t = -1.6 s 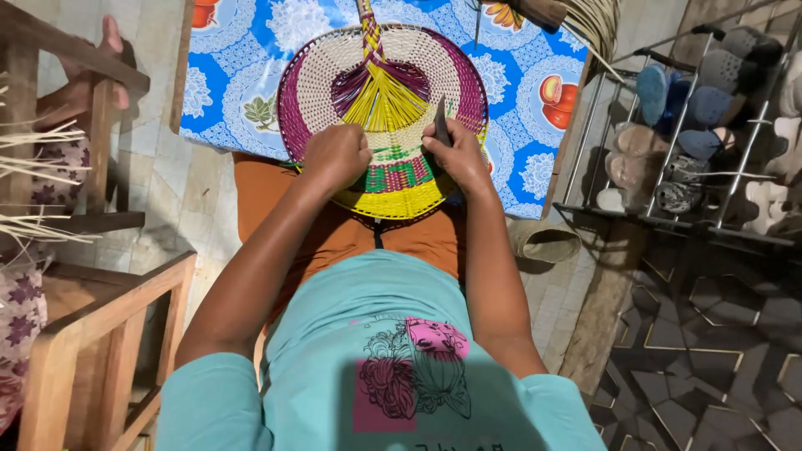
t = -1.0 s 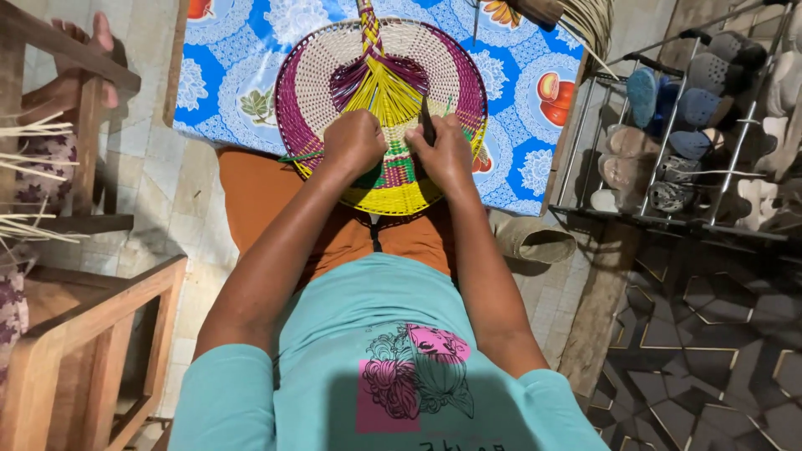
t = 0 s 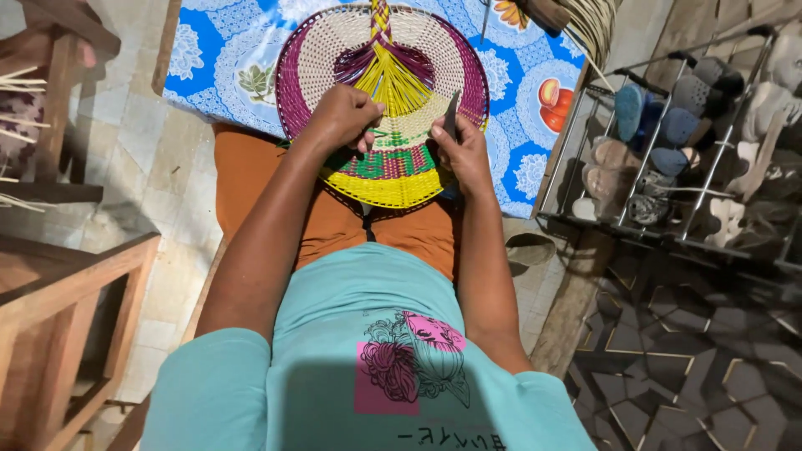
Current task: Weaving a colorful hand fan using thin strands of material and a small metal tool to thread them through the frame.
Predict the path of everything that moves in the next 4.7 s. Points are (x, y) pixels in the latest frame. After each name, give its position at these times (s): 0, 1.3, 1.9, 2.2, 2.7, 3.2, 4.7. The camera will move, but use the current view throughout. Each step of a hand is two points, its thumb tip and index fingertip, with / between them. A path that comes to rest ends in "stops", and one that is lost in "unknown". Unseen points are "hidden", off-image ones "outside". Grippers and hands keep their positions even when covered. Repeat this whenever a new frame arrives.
small dark knife: (451, 118) (447, 118) (446, 118) (446, 118) (446, 119) (445, 118) (462, 137)
thin green strand: (375, 132) (374, 132) (372, 133) (372, 133) (373, 133) (372, 134) (360, 139)
left hand: (381, 108)/(376, 124) (373, 117)/(375, 123) (372, 117)/(374, 123) (373, 118)/(375, 124) (373, 119)/(375, 124) (372, 118)/(376, 123) (338, 129)/(345, 119)
right hand: (433, 129)/(436, 125) (432, 130)/(433, 127) (430, 130)/(431, 127) (432, 131)/(432, 128) (432, 130)/(432, 129) (430, 130)/(431, 129) (459, 146)/(447, 127)

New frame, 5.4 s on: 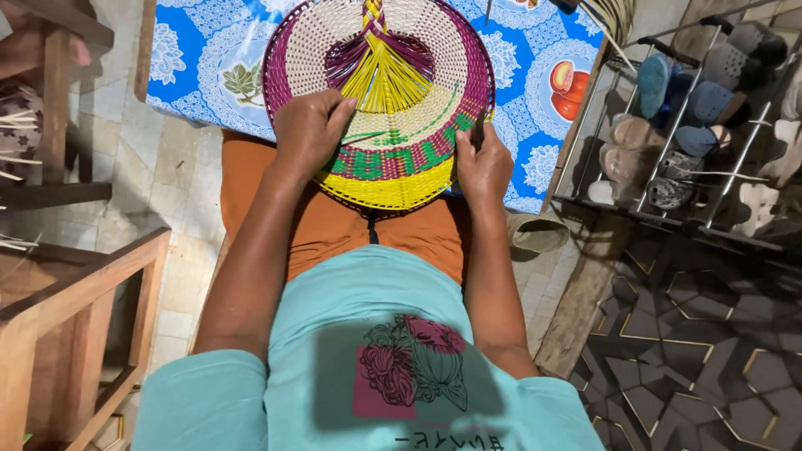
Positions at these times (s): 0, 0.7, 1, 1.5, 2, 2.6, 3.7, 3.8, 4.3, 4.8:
small dark knife: (479, 130) (478, 131) (479, 134) (479, 132) (478, 132) (478, 132) (477, 132) (473, 149) (521, 220) (521, 225)
thin green strand: (358, 137) (359, 137) (361, 137) (360, 136) (358, 136) (358, 136) hidden hidden (436, 210) (437, 220)
left hand: (351, 103)/(345, 120) (348, 109)/(348, 113) (351, 110)/(350, 115) (349, 110)/(349, 113) (348, 110)/(348, 114) (347, 110)/(346, 115) (311, 127)/(311, 130) (330, 151)/(334, 151) (386, 221)/(385, 223) (376, 200)/(384, 198)
right hand: (458, 135)/(467, 142) (458, 135)/(467, 142) (464, 133)/(466, 142) (457, 136)/(467, 142) (457, 134)/(467, 142) (457, 135)/(467, 143) (454, 138)/(464, 139) (440, 153)/(446, 145) (473, 191)/(470, 203) (476, 200)/(474, 212)

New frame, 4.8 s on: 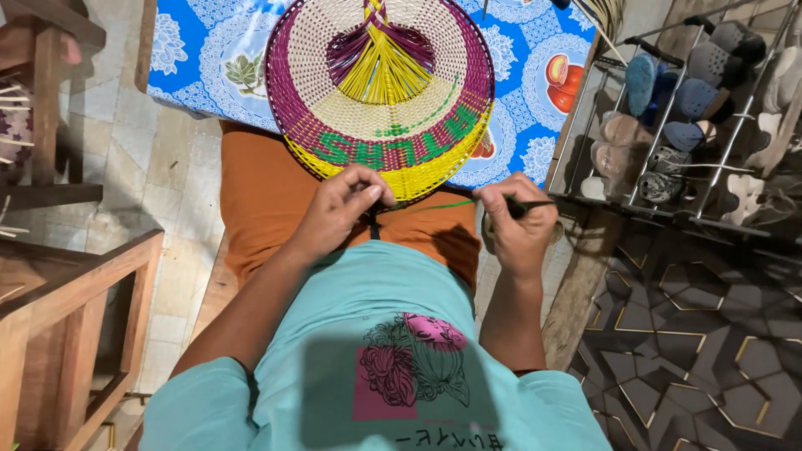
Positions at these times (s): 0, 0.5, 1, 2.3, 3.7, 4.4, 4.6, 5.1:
small dark knife: (525, 207) (572, 222) (598, 194) (454, 189) (431, 206) (457, 188) (516, 163) (447, 211)
thin green strand: (441, 205) (484, 203) (488, 205) (449, 205) (416, 209) (428, 210) (445, 202) (429, 202)
left hand: (379, 187)/(388, 186) (432, 211)/(436, 205) (415, 224)/(424, 223) (425, 208)/(420, 215) (409, 213)/(400, 217) (416, 222)/(390, 233) (398, 235)/(375, 251) (422, 213)/(422, 219)
right hand: (480, 183)/(478, 195) (521, 190)/(515, 196) (562, 164)/(552, 174) (437, 210)/(437, 218) (424, 206)/(417, 204) (450, 198)/(449, 184) (506, 170)/(506, 165) (430, 207)/(425, 196)

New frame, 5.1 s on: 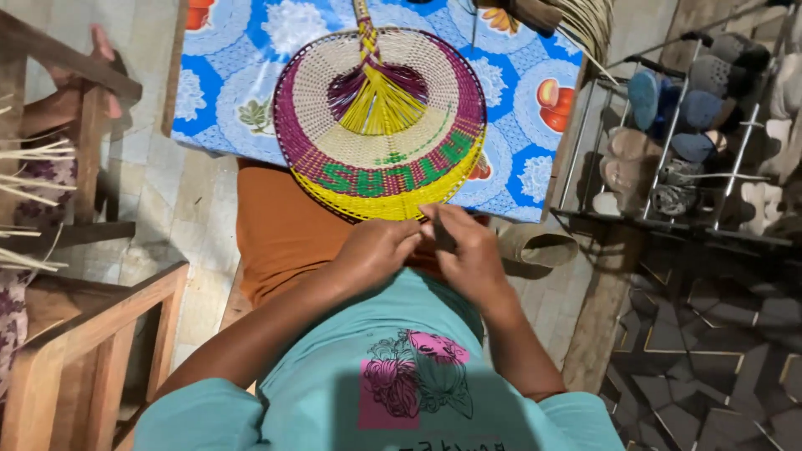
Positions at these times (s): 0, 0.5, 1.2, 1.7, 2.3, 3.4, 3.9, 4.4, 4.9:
colorful woven hand fan: (380, 125) (377, 120) (362, 119) (360, 126) stops
small dark knife: (440, 229) (568, 207) (526, 147) (484, 135) (466, 130) (455, 128) (454, 127) (468, 123) (458, 125)
thin green strand: (424, 222) (600, 204) (487, 156) (460, 154) (507, 123) (490, 115) stops
left hand: (418, 233)/(419, 239) (412, 218)/(418, 211) (361, 212)/(357, 218) (341, 219)/(333, 224) (371, 170)/(378, 167) (369, 163)/(376, 159) (374, 164)/(376, 161) (379, 168)/(392, 161) (380, 169)/(393, 162)
right hand: (423, 226)/(419, 216) (532, 202)/(539, 211) (491, 154)/(500, 164) (454, 145)/(464, 156) (443, 142)/(459, 156) (439, 136)/(450, 149) (442, 139)/(455, 152) (449, 145)/(468, 153) (442, 148)/(460, 152)

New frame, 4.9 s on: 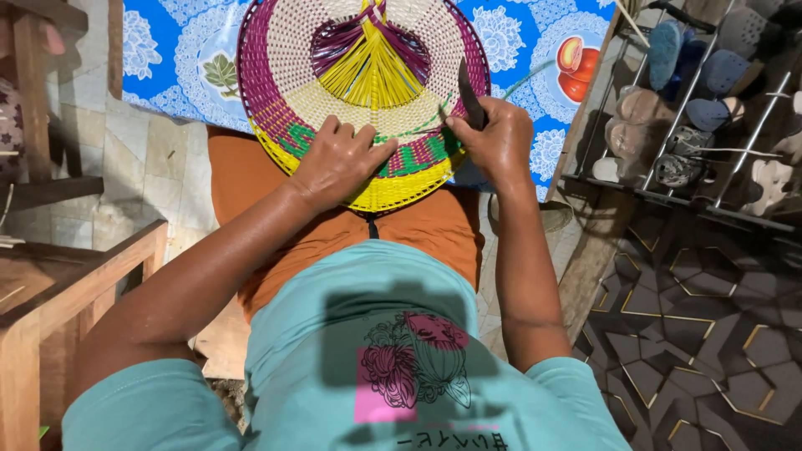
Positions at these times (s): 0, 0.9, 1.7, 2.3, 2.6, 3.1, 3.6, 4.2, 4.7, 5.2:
small dark knife: (470, 98) (462, 96) (428, 101) (447, 116) (449, 120) (430, 121) (463, 103) (424, 113) (422, 105) (433, 101)
thin green strand: (511, 90) (445, 105) (479, 110) (417, 136) (410, 138) (408, 135) (417, 130) (403, 135) (393, 137) (361, 138)
left hand: (379, 149)/(394, 141) (382, 147)/(370, 136) (333, 149)/(320, 156) (372, 135)/(359, 144) (380, 152)/(363, 148) (377, 151)/(356, 145) (379, 153)/(348, 139) (371, 139)/(360, 140) (362, 169)/(346, 165) (327, 141)/(316, 152)
right hand: (450, 123)/(469, 129) (443, 125)/(465, 131) (428, 127)/(437, 125) (421, 143)/(431, 122) (433, 136)/(451, 147) (426, 140)/(442, 147) (439, 131)/(476, 131) (417, 149)/(430, 135) (393, 145)/(435, 115) (422, 126)/(439, 122)

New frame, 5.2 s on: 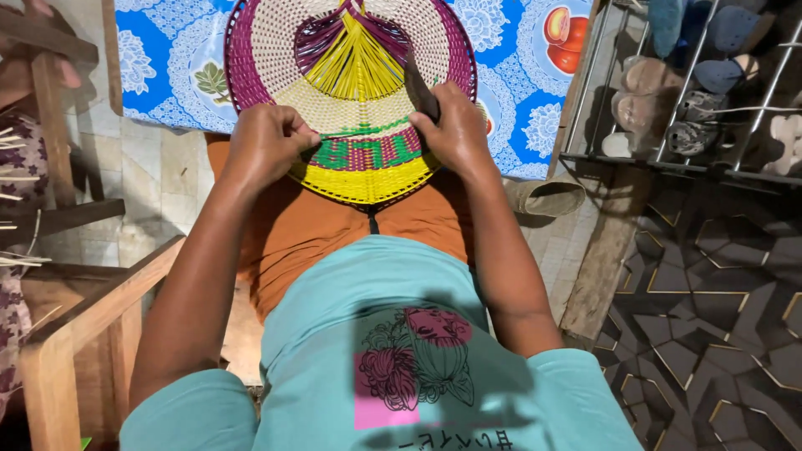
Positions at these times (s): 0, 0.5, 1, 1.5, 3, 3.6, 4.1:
small dark knife: (420, 88) (425, 84) (425, 85) (424, 84) (415, 82) (435, 86) (521, 93)
thin green strand: (353, 132) (334, 131) (328, 127) (328, 128) (294, 124) (294, 127) (338, 130)
left hand: (318, 137)/(308, 148) (271, 132)/(264, 134) (264, 123)/(254, 126) (255, 120)/(253, 129) (369, 135)/(375, 118) (374, 132)/(379, 122) (269, 118)/(266, 100)
right hand: (411, 113)/(429, 108) (419, 113)/(435, 108) (418, 113)/(432, 109) (417, 114)/(432, 108) (383, 133)/(429, 106) (421, 109)/(433, 105) (501, 104)/(503, 106)

